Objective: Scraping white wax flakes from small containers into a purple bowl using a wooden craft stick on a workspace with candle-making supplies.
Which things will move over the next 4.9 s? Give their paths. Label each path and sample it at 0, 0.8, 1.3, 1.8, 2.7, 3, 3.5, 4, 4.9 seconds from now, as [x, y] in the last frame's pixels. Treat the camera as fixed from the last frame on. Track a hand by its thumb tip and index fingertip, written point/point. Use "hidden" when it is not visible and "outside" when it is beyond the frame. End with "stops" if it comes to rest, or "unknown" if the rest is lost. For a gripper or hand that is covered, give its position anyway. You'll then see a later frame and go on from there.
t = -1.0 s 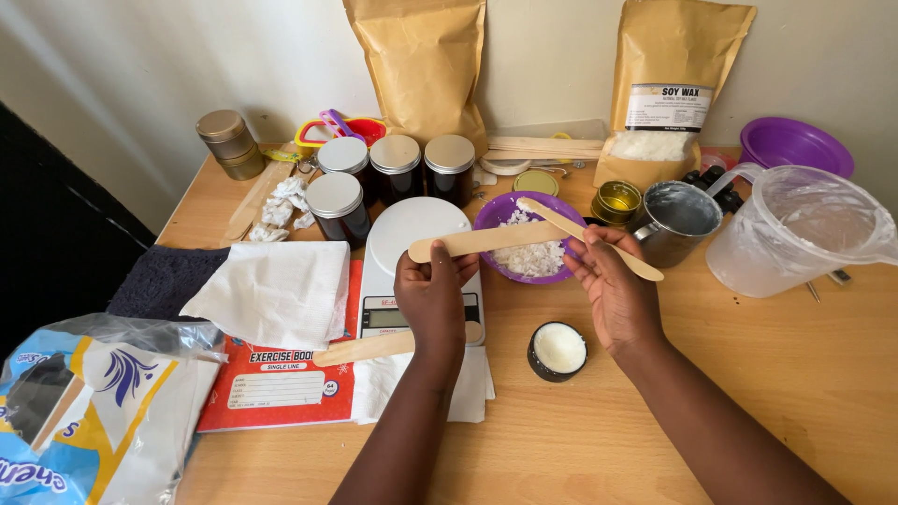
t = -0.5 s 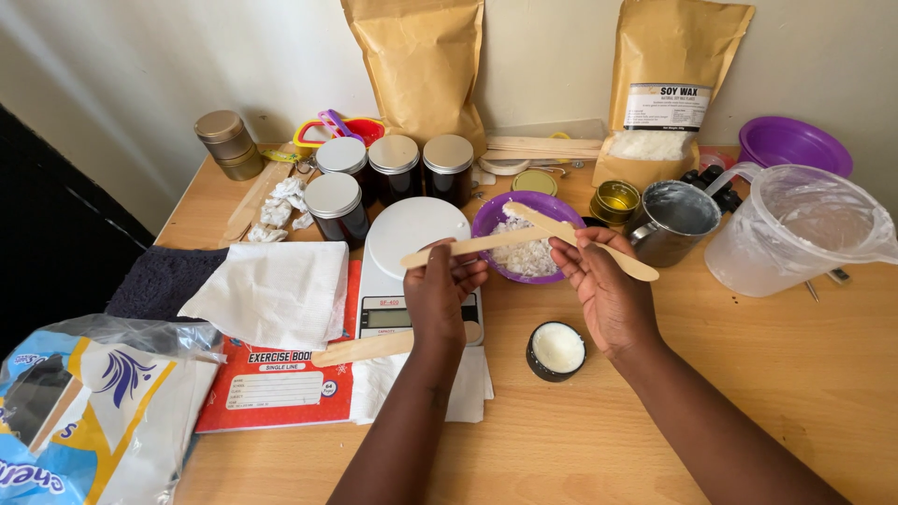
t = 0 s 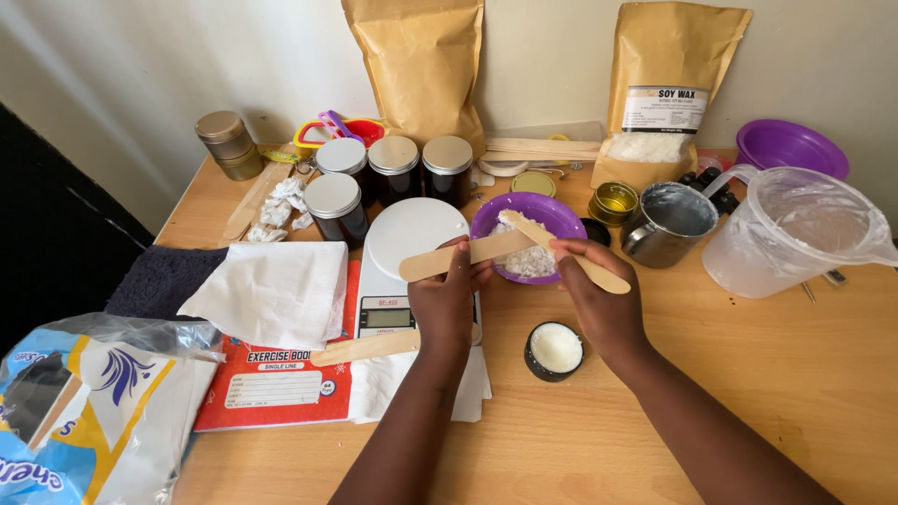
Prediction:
wide wooden craft stick: [470, 252] [464, 251] [465, 259] [463, 260] [484, 253] [521, 280] [518, 277] [522, 282] [514, 280]
wide wooden craft stick: [564, 251] [611, 246] [549, 257] [566, 262] [609, 226] [630, 217] [628, 217] [624, 214] [617, 210]
left hand: [464, 248]/[466, 241] [447, 250]/[451, 245] [460, 251]/[462, 245] [459, 257]/[461, 249] [491, 254]/[489, 245] [498, 303]/[534, 277] [510, 295]/[532, 273] [516, 296]/[537, 275] [517, 290]/[530, 267]
right hand: [555, 255]/[549, 239] [605, 242]/[585, 238] [553, 267]/[530, 254] [558, 283]/[552, 271] [608, 228]/[612, 213] [647, 211]/[669, 205] [643, 212]/[665, 211] [636, 210]/[656, 210] [628, 206]/[650, 204]

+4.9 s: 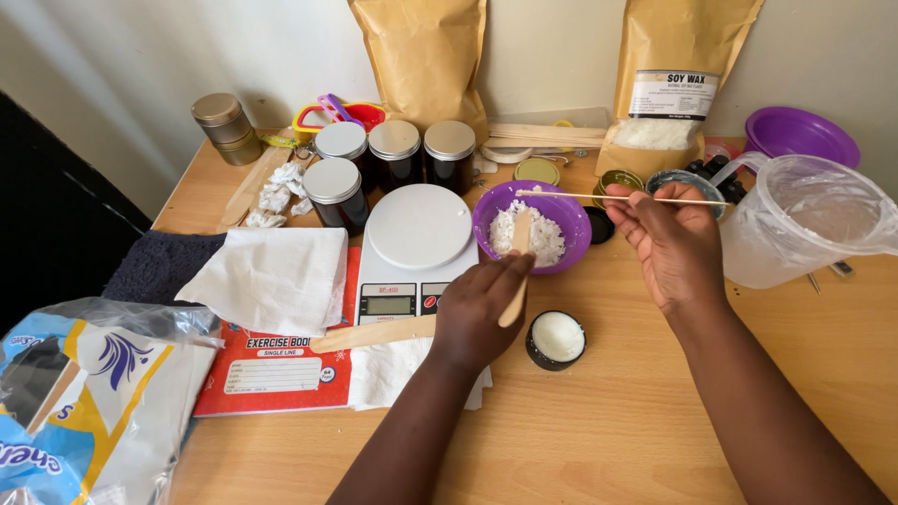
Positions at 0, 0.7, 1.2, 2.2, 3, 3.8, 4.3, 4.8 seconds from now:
wide wooden craft stick: [516, 268] [479, 253] [478, 249] [490, 247] [484, 249] [469, 230] stops
wide wooden craft stick: [623, 198] [597, 210] [617, 211] [614, 215] [642, 204] [632, 210] [612, 215] [672, 213]
left hand: [520, 278]/[534, 255] [487, 244]/[485, 229] [485, 243]/[481, 230] [499, 246]/[494, 232] [492, 247]/[491, 232] [451, 233]/[456, 236] [468, 247]/[475, 247] [512, 329]/[498, 292]
right hand: [634, 194]/[657, 192] [613, 207]/[636, 203] [618, 213]/[649, 204] [611, 226]/[640, 200] [647, 211]/[676, 196] [636, 218]/[661, 198] [623, 214]/[643, 196] [713, 177]/[722, 179]

